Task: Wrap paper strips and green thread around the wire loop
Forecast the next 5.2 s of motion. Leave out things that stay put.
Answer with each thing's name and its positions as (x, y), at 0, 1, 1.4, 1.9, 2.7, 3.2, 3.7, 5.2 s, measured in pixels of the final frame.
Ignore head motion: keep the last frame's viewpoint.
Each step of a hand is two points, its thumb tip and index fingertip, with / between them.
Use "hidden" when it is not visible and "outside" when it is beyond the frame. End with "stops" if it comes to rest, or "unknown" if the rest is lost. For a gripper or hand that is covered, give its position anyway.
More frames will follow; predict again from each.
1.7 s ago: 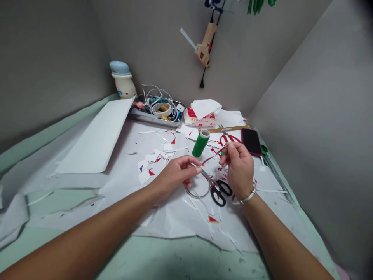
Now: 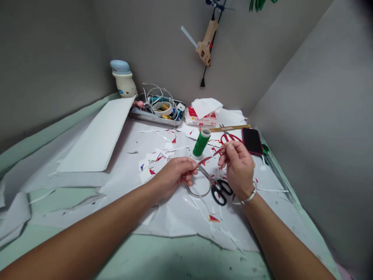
left hand: (200, 165)/(198, 170) (204, 169)/(206, 174) (201, 172)/(206, 175) (196, 173)/(198, 176) (202, 169)/(207, 172) (200, 164)/(208, 168) (197, 163)/(196, 163) (192, 161)/(194, 154)
right hand: (229, 145)/(225, 148) (231, 144)/(227, 148) (231, 144)/(226, 148) (227, 148)/(223, 151) (233, 144)/(228, 148) (236, 142)/(231, 146) (231, 144)/(227, 147) (217, 149)/(214, 152)

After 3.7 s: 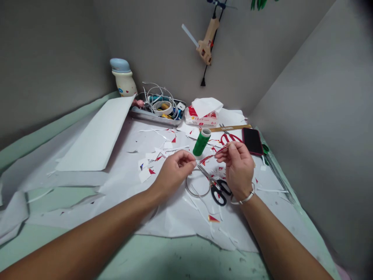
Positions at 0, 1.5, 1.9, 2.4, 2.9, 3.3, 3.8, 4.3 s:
thin red and white paper strip: (212, 155) (204, 156) (196, 159) (195, 158) (192, 159) (194, 162) stops
left hand: (197, 163)/(196, 163) (192, 161)/(194, 154) (194, 163)/(196, 160) (193, 160)/(197, 157) (189, 160)/(195, 160) (189, 164)/(195, 163) (190, 165)/(195, 155) (189, 163)/(197, 160)
right hand: (231, 144)/(227, 147) (217, 149)/(215, 151) (203, 157)/(199, 158) (203, 160)/(199, 154) (214, 157)/(216, 145) (196, 163)/(196, 163) (197, 164)/(198, 166) (198, 164)/(195, 163)

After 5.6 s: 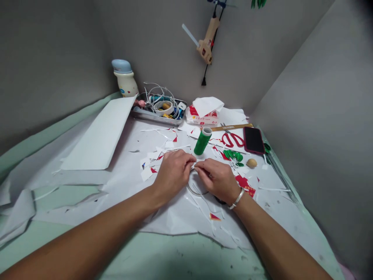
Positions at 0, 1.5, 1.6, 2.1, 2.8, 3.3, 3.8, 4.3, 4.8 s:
left hand: (191, 163)/(196, 164) (193, 164)/(198, 166) (195, 166)/(200, 168) (192, 164)/(198, 166) (195, 166)/(200, 169) (195, 167)/(200, 169) (193, 163)/(198, 160) (194, 165)/(198, 168) (194, 169)/(198, 172)
right hand: (198, 170)/(194, 169) (202, 168)/(198, 169) (205, 164)/(200, 165) (201, 169)/(198, 170) (205, 164)/(201, 165) (203, 167)/(199, 168) (200, 172)/(196, 173) (203, 166)/(199, 167) (204, 165)/(199, 166)

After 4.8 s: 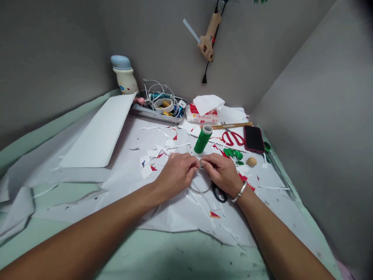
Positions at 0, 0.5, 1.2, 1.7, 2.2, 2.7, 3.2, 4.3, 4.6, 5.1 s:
thin red and white paper strip: (200, 163) (199, 163) (199, 163) (195, 164) (196, 164) (198, 163) (194, 163) (198, 160) (192, 160) (196, 156)
left hand: (195, 167)/(198, 170) (193, 166)/(197, 169) (193, 167)/(198, 170) (190, 163)/(195, 166) (193, 164)/(198, 166) (193, 166)/(198, 169) (190, 162)/(194, 164) (195, 163)/(199, 166) (187, 155)/(191, 157) (192, 160)/(196, 161)
right hand: (204, 163)/(199, 164) (203, 166)/(198, 167) (203, 164)/(199, 165) (201, 170)/(196, 171) (201, 169)/(196, 170) (203, 165)/(198, 166) (199, 170)/(195, 171) (200, 160)/(196, 162) (198, 167)/(194, 169) (199, 155)/(195, 158)

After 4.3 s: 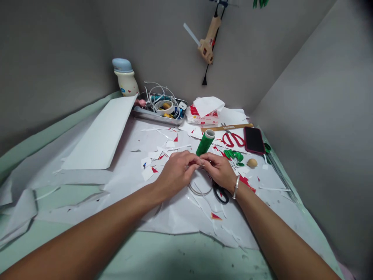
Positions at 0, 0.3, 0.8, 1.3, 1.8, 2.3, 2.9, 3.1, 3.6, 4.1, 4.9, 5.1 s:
thin red and white paper strip: (199, 162) (193, 161) (198, 157) (197, 161) (192, 162) (193, 162) (198, 160) (192, 162) (192, 164) (197, 161) (192, 163) (196, 162)
left hand: (196, 165)/(200, 167) (189, 157)/(192, 158) (193, 161)/(197, 163) (192, 164)/(196, 167) (188, 161)/(193, 163) (191, 160)/(195, 162) (194, 163)/(198, 164) (188, 161)/(193, 162) (190, 161)/(195, 162) (193, 162)/(197, 164) (189, 160)/(193, 161) (191, 164)/(195, 167)
right hand: (201, 161)/(198, 163) (199, 168)/(195, 170) (200, 157)/(197, 159) (201, 161)/(197, 162) (196, 168)/(192, 169) (197, 165)/(194, 167) (198, 163)/(194, 165) (195, 169)/(191, 169) (196, 168)/(193, 169) (198, 163)/(194, 165) (196, 169)/(192, 169) (200, 162)/(196, 164)

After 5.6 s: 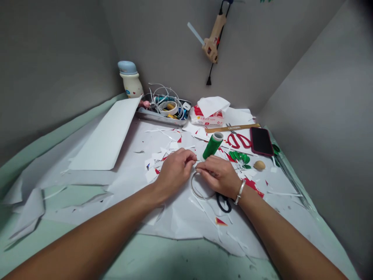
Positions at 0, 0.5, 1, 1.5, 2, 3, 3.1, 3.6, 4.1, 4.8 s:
thin red and white paper strip: (196, 164) (196, 165) (202, 163) (204, 163) (201, 163) (197, 165) stops
left hand: (192, 163)/(197, 164) (193, 161)/(198, 162) (198, 165)/(202, 167) (199, 169)/(203, 172) (196, 167)/(200, 170) (193, 163)/(197, 164) (194, 165)/(199, 167) (193, 163)/(198, 164) stops
right hand: (200, 170)/(196, 171) (200, 169)/(196, 171) (204, 164)/(200, 165) (206, 161)/(202, 164) (205, 164)/(201, 166) (201, 170)/(197, 171) (203, 167)/(199, 169) (201, 169)/(198, 170) stops

